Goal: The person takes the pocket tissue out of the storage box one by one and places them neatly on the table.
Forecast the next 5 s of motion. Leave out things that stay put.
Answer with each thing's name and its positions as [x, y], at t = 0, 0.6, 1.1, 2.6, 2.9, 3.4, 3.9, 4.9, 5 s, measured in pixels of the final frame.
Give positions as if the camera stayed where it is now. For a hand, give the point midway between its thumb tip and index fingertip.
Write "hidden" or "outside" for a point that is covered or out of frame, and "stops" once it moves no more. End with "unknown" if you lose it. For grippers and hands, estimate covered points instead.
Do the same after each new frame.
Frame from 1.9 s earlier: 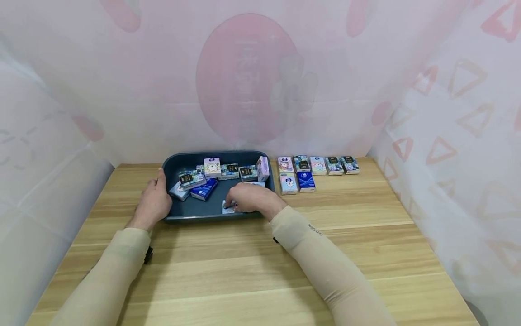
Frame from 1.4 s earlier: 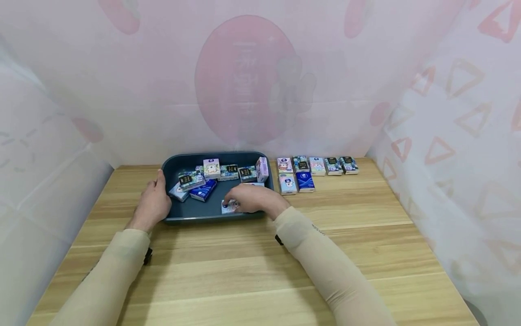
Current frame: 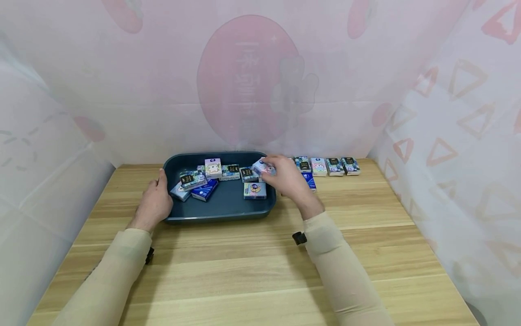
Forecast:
light blue pastel tissue pack: [263, 168] [297, 164] [312, 169] [321, 182] stops
right hand: [255, 167] [288, 162] [304, 168] [313, 181] [313, 178] [295, 167] [267, 171] [242, 181] [243, 179]

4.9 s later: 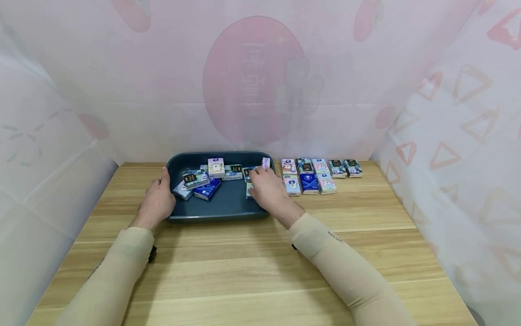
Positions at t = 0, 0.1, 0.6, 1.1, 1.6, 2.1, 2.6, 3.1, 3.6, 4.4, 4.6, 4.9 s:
lilac cartoon tissue pack: [266, 165] [266, 165] [266, 163] [262, 162] [257, 160] [257, 156] [277, 153] [302, 153] [322, 160] [344, 171] [345, 174] [342, 177]
right hand: [245, 181] [246, 179] [254, 172] [250, 168] [248, 165] [254, 159] [272, 156] [297, 157] [319, 162] [336, 173] [337, 176] [339, 180]

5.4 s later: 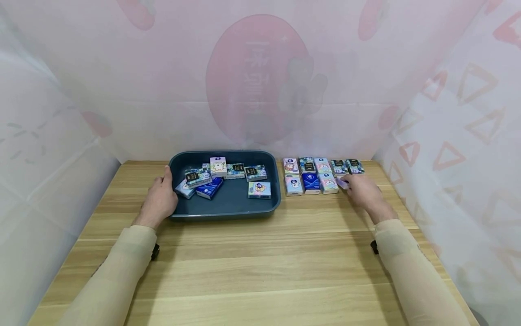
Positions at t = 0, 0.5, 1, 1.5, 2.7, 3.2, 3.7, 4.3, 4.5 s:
light blue cartoon tissue pack: [259, 189] [259, 189] [259, 189] [259, 189] [259, 189] [256, 190] [252, 191] [250, 177] [256, 170]
right hand: [337, 184] [334, 184] [328, 177] [299, 173] [247, 182] [245, 189] [241, 187] [238, 175] [243, 170]

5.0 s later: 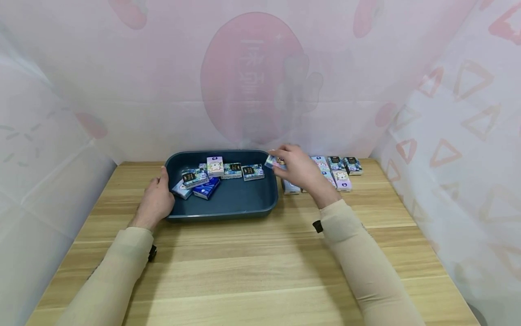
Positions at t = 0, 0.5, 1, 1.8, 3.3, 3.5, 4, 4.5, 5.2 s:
light blue cartoon tissue pack: [275, 162] [307, 157] [332, 157] [354, 166] [357, 178] stops
right hand: [264, 161] [297, 156] [322, 159] [345, 168] [348, 181] [345, 174] [315, 161] [288, 160] [251, 163]

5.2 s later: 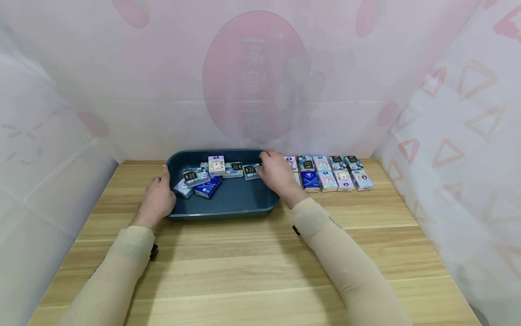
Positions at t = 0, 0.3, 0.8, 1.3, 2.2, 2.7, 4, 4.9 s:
dark floral tissue pack with black label: [253, 171] [253, 171] [250, 172] [246, 180] [250, 180] [266, 173] [296, 194] [292, 200]
right hand: [253, 162] [243, 171] [243, 175] [241, 179] [244, 178] [260, 172] [287, 193] [284, 200]

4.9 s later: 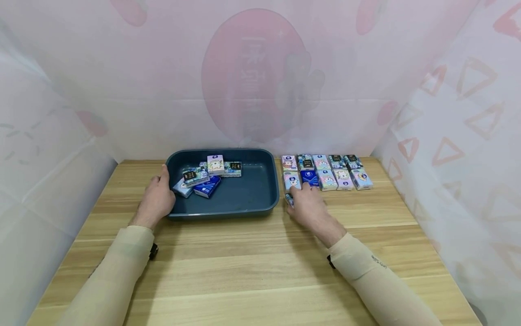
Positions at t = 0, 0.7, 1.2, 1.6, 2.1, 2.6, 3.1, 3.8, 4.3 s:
dark floral tissue pack with black label: [195, 176] [195, 176] [195, 176] [195, 176] [195, 176] [195, 176] [192, 176] [194, 187] [207, 192]
right hand: [283, 199] [280, 204] [266, 181] [239, 179] [213, 182] [193, 184] [185, 184] [189, 186] [200, 192]

